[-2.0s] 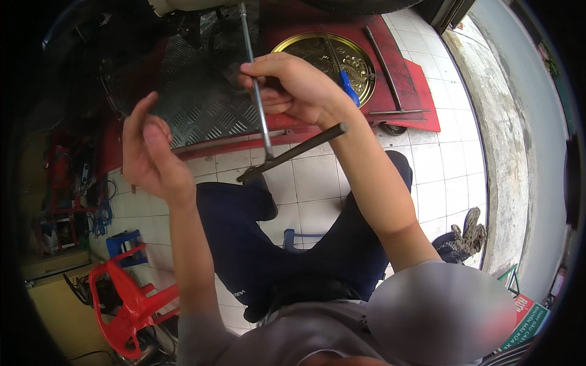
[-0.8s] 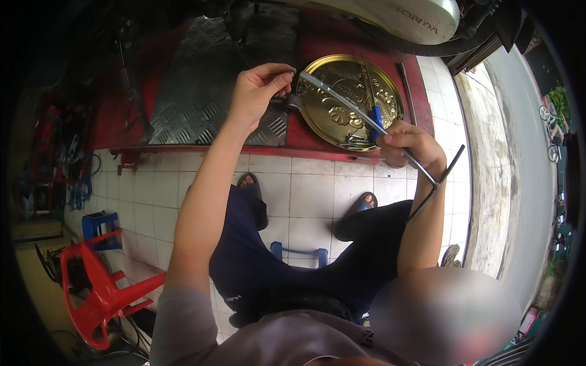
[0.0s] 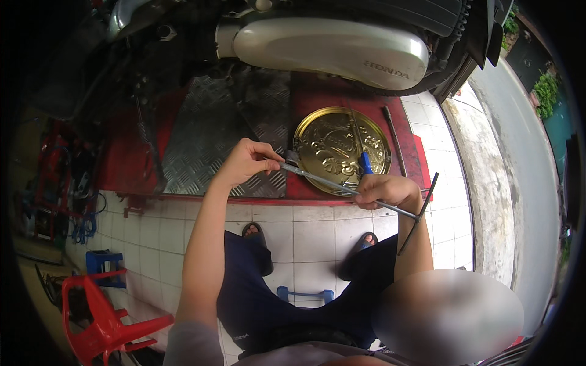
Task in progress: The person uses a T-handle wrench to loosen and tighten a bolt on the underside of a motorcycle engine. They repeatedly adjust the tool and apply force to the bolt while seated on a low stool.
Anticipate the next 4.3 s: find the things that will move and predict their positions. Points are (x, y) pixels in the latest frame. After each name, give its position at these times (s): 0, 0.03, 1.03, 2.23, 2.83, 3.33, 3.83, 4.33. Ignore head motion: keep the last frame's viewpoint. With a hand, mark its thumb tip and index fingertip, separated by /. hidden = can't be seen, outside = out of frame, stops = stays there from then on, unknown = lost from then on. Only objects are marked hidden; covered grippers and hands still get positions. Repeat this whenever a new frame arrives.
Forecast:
chrome T-handle socket wrench: (359, 195) (358, 195) (289, 199) (440, 169) (443, 153) (451, 151) (464, 147) (463, 141)
small steel bolt: (279, 164) (279, 165) (254, 122) (431, 68) (429, 57) hidden hidden hidden
left hand: (277, 167)/(282, 162) (278, 167)/(282, 161) (254, 129)/(256, 126) (439, 94)/(434, 76) (441, 86)/(430, 63) (462, 117)/(454, 90) (452, 222)/(477, 208) (431, 244)/(447, 206)
right hand: (355, 198)/(375, 206) (354, 198)/(375, 207) (284, 208)/(297, 225) (450, 164)/(439, 190) (451, 140)/(443, 166) (457, 132)/(453, 153) (466, 134)/(449, 147) (472, 154)/(453, 157)

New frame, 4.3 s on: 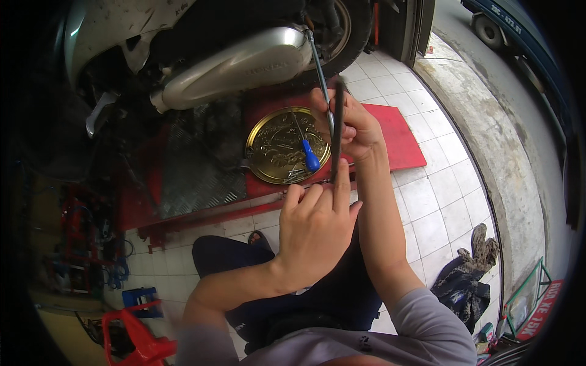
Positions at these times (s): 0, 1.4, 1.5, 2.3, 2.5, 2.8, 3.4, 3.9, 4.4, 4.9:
chrome T-handle socket wrench: (325, 91) (309, 94) (309, 94) (313, 87) (327, 80) (330, 87) (331, 88) (327, 93) (318, 96) (319, 89)
left hand: (350, 202)/(338, 159) (358, 204)/(332, 133) (340, 204)/(315, 141) (339, 190)/(289, 138) (360, 186)/(325, 125) (367, 176)/(346, 121) (357, 153)/(352, 121) (344, 155)/(373, 116) (363, 185)/(342, 128) (363, 197)/(341, 149)
right hand: (339, 98)/(325, 111) (317, 76)/(301, 77) (317, 76)/(301, 76) (329, 69)/(316, 71) (333, 68)/(332, 81) (335, 73)/(332, 89) (336, 71)/(330, 87) (336, 81)/(322, 100) (326, 79)/(311, 86) (328, 73)/(312, 75)

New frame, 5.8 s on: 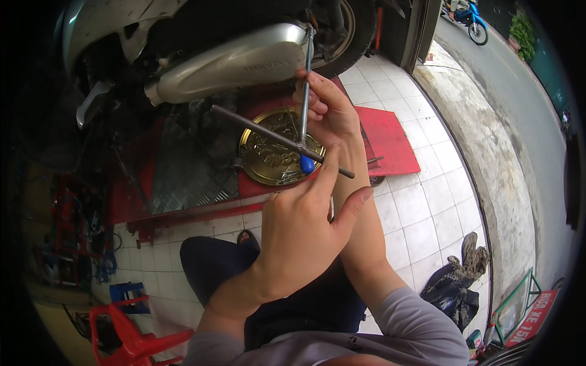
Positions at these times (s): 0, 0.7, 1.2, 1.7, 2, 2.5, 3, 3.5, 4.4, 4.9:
chrome T-handle socket wrench: (306, 91) (328, 85) (328, 90) (322, 94) (322, 95) (384, 119) (382, 120) (308, 158) (295, 162) (278, 172)
small steel bolt: hidden hidden hidden hidden hidden hidden (293, 170) (242, 131) (233, 134) (227, 129)
left hand: (358, 194)/(343, 155) (357, 144)/(369, 126) (349, 163)/(314, 123) (361, 161)/(382, 140) (358, 172)/(380, 150) (213, 136)/(217, 125) (288, 170)/(290, 165) (240, 138)/(247, 137) (238, 136)/(245, 134) (232, 134)/(232, 131)
right hand: (318, 75)/(303, 73) (333, 71)/(316, 70) (336, 69)/(318, 69) (330, 70)/(314, 72) (332, 68)/(317, 72) (368, 79)/(367, 90) (381, 109)/(360, 101) (310, 166)/(297, 146) (299, 169)/(285, 153) (276, 178)/(267, 157)

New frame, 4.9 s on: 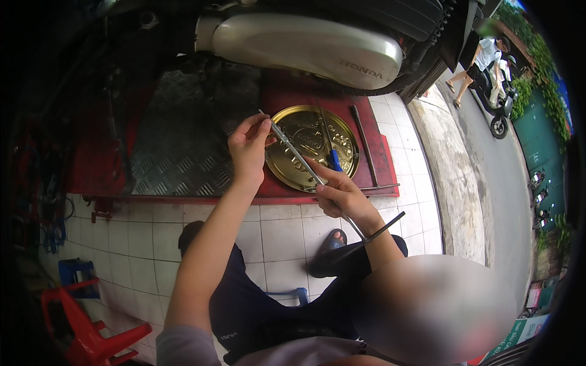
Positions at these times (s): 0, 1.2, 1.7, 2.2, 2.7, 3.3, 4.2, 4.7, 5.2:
chrome T-handle socket wrench: (319, 180) (358, 145) (325, 119) (332, 112) (330, 103) (318, 105) (263, 83) (250, 85) (239, 93)
small steel bolt: (262, 113) (307, 8) hidden hidden hidden hidden hidden hidden hidden
left hand: (267, 121)/(266, 117) (345, 69)/(320, 26) (294, 36)/(282, 17) (298, 29)/(287, 11) (278, 34)/(301, 35) (279, 23)/(290, 27) (347, 246)/(305, 179) (302, 234)/(218, 176) (304, 253)/(244, 165)
right hand: (319, 187)/(306, 160) (353, 164)/(350, 103) (300, 100)/(298, 62) (301, 83)/(299, 51) (298, 48)/(280, 42) (312, 118)/(285, 138) (254, 80)/(232, 100) (259, 65)/(233, 79) (264, 60)/(238, 66)

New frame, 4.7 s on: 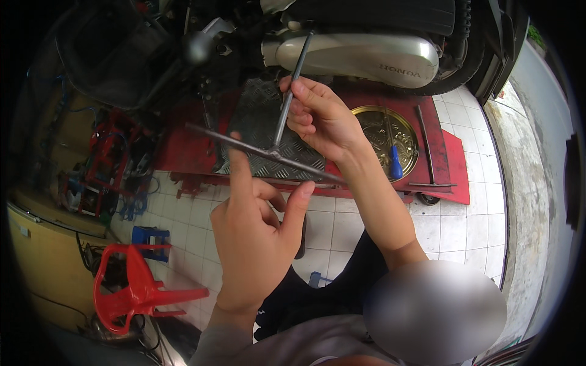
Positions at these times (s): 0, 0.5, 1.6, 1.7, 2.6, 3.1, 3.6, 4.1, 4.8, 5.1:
chrome T-handle socket wrench: (289, 95) (290, 99) (304, 95) (302, 95) (307, 92) (299, 93) (302, 90) (300, 92) (306, 92) (294, 146)
left hand: (317, 184)/(272, 146) (326, 207)/(288, 141) (338, 213)/(304, 146) (332, 208)/(295, 144) (346, 219)/(328, 143) (336, 210)/(317, 143) (298, 148)/(302, 128) (298, 144)/(278, 113) (305, 137)/(286, 112) (221, 228)/(273, 190)
right hand: (298, 81)/(284, 91) (303, 77)/(288, 81) (315, 69)/(299, 72) (315, 69)/(299, 72) (317, 66)/(300, 68) (312, 68)/(297, 71) (315, 65)/(299, 68) (307, 69)/(293, 74) (312, 64)/(298, 75) (290, 110)/(289, 137)

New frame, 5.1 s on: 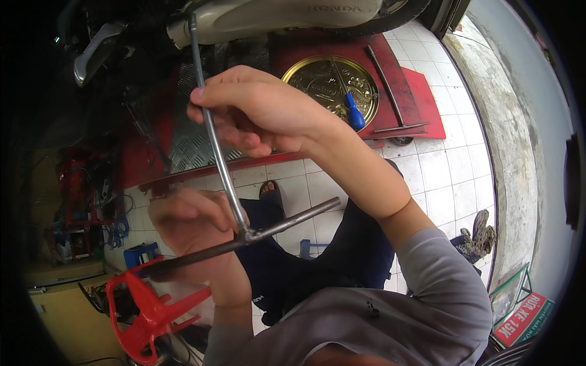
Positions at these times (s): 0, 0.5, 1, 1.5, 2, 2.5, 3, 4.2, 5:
chrome T-handle socket wrench: (211, 133) (401, 92) (394, 109) (327, 113) (304, 119) (286, 128) (283, 124) (249, 97) (240, 102)
small steel bolt: hidden hidden (314, 111) (252, 74) (240, 74) (232, 70) (226, 65) hidden hidden
left hand: (154, 262)/(196, 198) (316, 98)/(317, 92) (320, 111)/(319, 107) (259, 82)/(264, 77) (244, 83)/(245, 81) (242, 81)/(239, 73) (264, 86)/(233, 67) (211, 53)/(204, 45) (200, 55)/(209, 56)
right hand: (194, 93)/(202, 125) (407, 90)/(416, 111) (396, 108)/(379, 91) (342, 123)/(322, 107) (308, 125)/(297, 109) (287, 131)/(278, 111) (279, 127)/(275, 104) (222, 94)/(211, 80) (214, 136)/(223, 139)

